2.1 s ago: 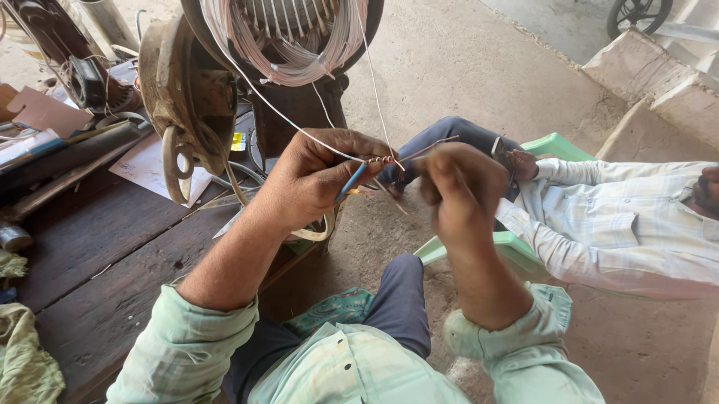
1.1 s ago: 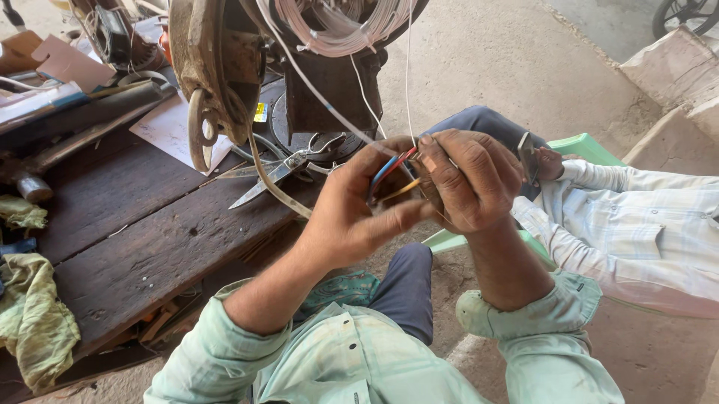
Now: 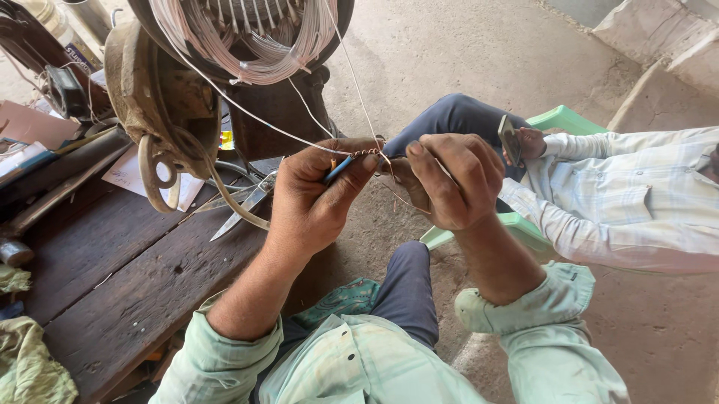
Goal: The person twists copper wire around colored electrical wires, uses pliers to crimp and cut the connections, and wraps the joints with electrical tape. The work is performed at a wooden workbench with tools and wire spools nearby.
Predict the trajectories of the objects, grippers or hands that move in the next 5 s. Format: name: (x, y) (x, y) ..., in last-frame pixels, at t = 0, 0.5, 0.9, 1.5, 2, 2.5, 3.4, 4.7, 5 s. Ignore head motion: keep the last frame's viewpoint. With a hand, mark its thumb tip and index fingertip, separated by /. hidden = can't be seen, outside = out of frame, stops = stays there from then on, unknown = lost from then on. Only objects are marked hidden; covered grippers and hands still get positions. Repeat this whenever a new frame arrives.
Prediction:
three-core cable with red, blue and yellow wires spliced to white leads: (343, 165) (344, 163) (341, 167) (337, 169) (322, 179) (329, 174) (326, 176) (320, 181) (321, 181)
left hand: (372, 163)/(381, 149) (381, 162)/(388, 146) (370, 166)/(380, 151) (364, 168)/(375, 158) (347, 175)/(353, 160) (351, 172)/(360, 158) (350, 175)/(358, 162) (342, 183)/(349, 176) (341, 178)/(349, 171)
right hand: (399, 155)/(412, 144) (394, 154)/(397, 144) (403, 156)/(395, 165) (377, 163)/(391, 151) (391, 174)/(390, 161) (379, 170)/(386, 155) (366, 171)/(382, 162) (388, 167)/(377, 168) (361, 176)/(375, 163)

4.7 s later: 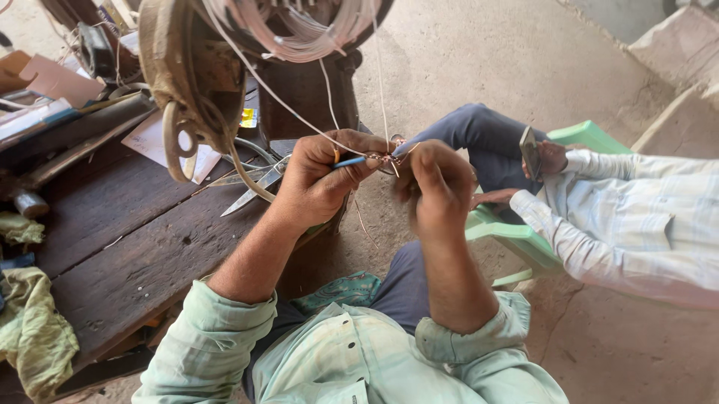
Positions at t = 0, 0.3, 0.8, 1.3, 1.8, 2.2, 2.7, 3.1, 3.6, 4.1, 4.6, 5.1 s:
three-core cable with red, blue and yellow wires spliced to white leads: (352, 162) (353, 162) (370, 145) (371, 134) (375, 124) (374, 126) (350, 160) (353, 159) (333, 181) (340, 179) (340, 183) (337, 184)
left hand: (375, 165)/(382, 159) (373, 161)/(382, 155) (383, 155)/(390, 146) (385, 148)/(390, 146) (380, 146)/(393, 132) (382, 143)/(388, 130) (376, 162)/(383, 153) (378, 160)/(386, 143) (334, 184)/(332, 155) (339, 199)/(336, 158) (359, 201)/(357, 190) (364, 208)/(358, 196)
right hand: (424, 154)/(410, 155) (395, 161)/(411, 149) (421, 152)/(414, 147) (433, 138)/(429, 151) (418, 126)/(409, 141) (430, 138)/(420, 165) (398, 161)/(418, 146) (399, 153)/(413, 146) (424, 219)/(366, 193) (374, 204)/(365, 197) (377, 215)/(377, 211) (376, 213)/(383, 200)

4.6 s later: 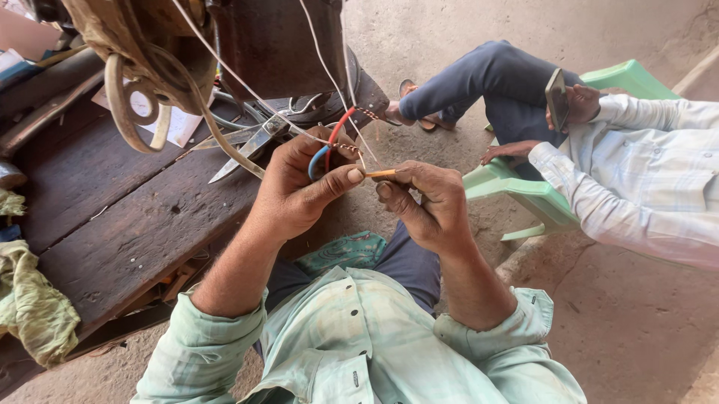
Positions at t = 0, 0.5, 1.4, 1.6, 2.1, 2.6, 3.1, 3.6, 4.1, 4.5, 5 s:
left hand: (360, 175)/(357, 160) (365, 182)/(359, 167) (360, 172)/(355, 180) (362, 175)/(351, 184) (365, 174)/(363, 175) (370, 171)/(365, 172) (368, 164)/(381, 153) (371, 160)/(379, 148) (369, 166)/(376, 155) stops
right hand: (382, 188)/(382, 182) (380, 187)/(388, 172) (372, 183)/(384, 177) (378, 176)/(388, 173) (380, 173)/(393, 174) (385, 165)/(390, 154) (385, 161)/(388, 148) (387, 162)/(386, 157) (381, 168)/(405, 162) (391, 166)/(400, 154) (389, 177)/(412, 145)

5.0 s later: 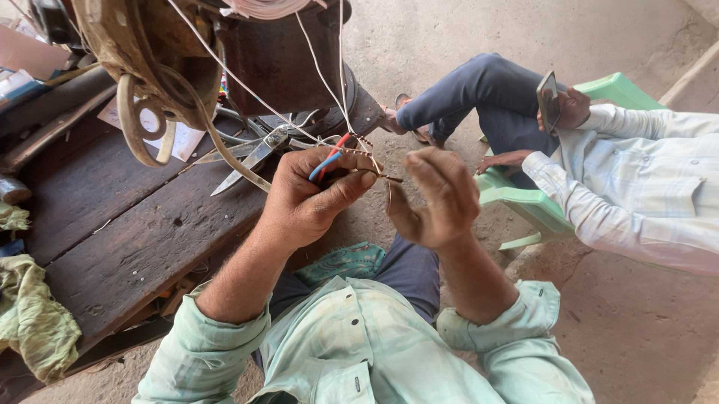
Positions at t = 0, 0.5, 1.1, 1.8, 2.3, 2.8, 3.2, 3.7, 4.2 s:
three-core cable with red, blue and yellow wires spliced to white leads: (331, 159) (353, 157) (347, 167) (350, 165) (364, 162) (358, 156) (354, 153) (340, 158) (339, 145)
left hand: (367, 180)/(372, 171) (361, 178)/(367, 172) (337, 185)/(339, 174) (341, 186)/(344, 174) (355, 182)/(359, 179) (370, 178)/(371, 181) (374, 174)/(377, 169) (374, 172)/(377, 171) (254, 188)/(243, 153)
right hand: (386, 188)/(407, 157) (399, 167)/(381, 177) (389, 189)/(391, 180) (387, 191)/(395, 172) (398, 202)/(378, 188) (397, 177)/(406, 176) (411, 172)/(402, 179) (402, 183)/(420, 166) (395, 153)/(413, 135)

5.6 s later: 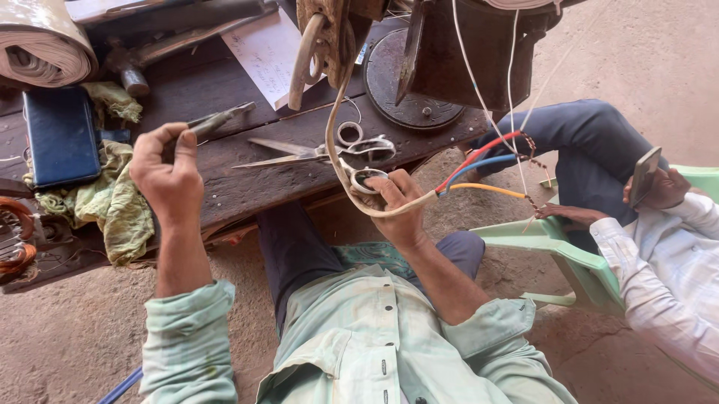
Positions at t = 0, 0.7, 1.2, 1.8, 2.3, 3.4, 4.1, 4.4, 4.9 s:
three-core cable with red, blue and yellow wires spliced to white leads: (477, 168) (477, 168) (477, 168) (477, 168) (577, 178) (539, 171) (443, 166) (489, 173) (468, 163)
dark-handled pliers: (208, 126) (226, 137) (332, 205) (489, 238) (562, 229) (601, 234) (506, 254) (525, 249) (570, 240)
large steel scissors: (319, 154) (299, 140) (301, 129) stops
left hand: (185, 129)/(185, 132) (228, 174)/(222, 171) (312, 247)/(314, 243) (458, 273)/(460, 255) (541, 224)/(552, 162) (533, 193)/(528, 160) (388, 121)/(396, 115) (511, 272)/(520, 231) (524, 217)/(533, 197)
right hand: (354, 192)/(369, 184) (339, 181)/(349, 173) (366, 247)/(364, 203) (480, 241)/(468, 230) (549, 258)/(557, 235) (601, 271)/(619, 255) (512, 285)/(520, 266) (526, 276)/(532, 255) (571, 273)/(586, 244)

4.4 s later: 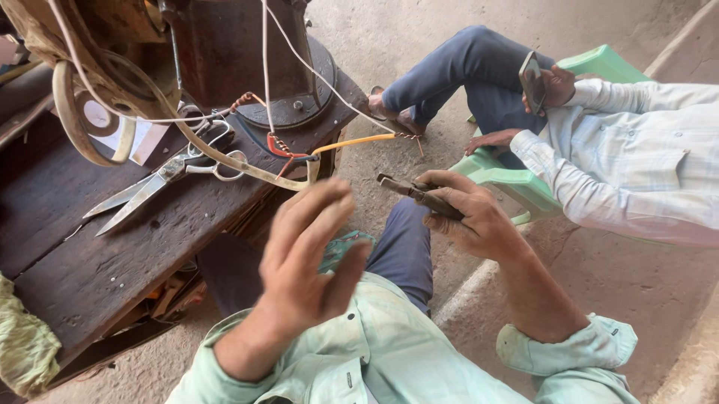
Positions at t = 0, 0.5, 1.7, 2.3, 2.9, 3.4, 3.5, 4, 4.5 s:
three-core cable with red, blue and yellow wires spliced to white leads: (294, 154) (298, 146) (285, 129) (285, 141) (284, 139) (281, 129) (284, 134) (286, 133) (289, 129)
dark-handled pliers: (425, 198) (454, 173) (392, 222) (418, 184) (415, 191) (392, 225) (409, 220) (414, 190) (392, 220)
left hand: (366, 239)/(347, 198) (370, 178)/(376, 153) (347, 171)/(351, 163) (354, 175)/(351, 165) (352, 174)/(346, 166) (339, 175)/(335, 170) (340, 176)/(339, 169) stops
right hand: (426, 224)/(425, 202) (455, 207)/(456, 174) (425, 251)/(403, 259) (414, 207)/(430, 179) (411, 209)/(437, 191) (426, 253)/(408, 257) (418, 257)/(399, 241) (410, 211)/(433, 188) (426, 236)/(412, 259)

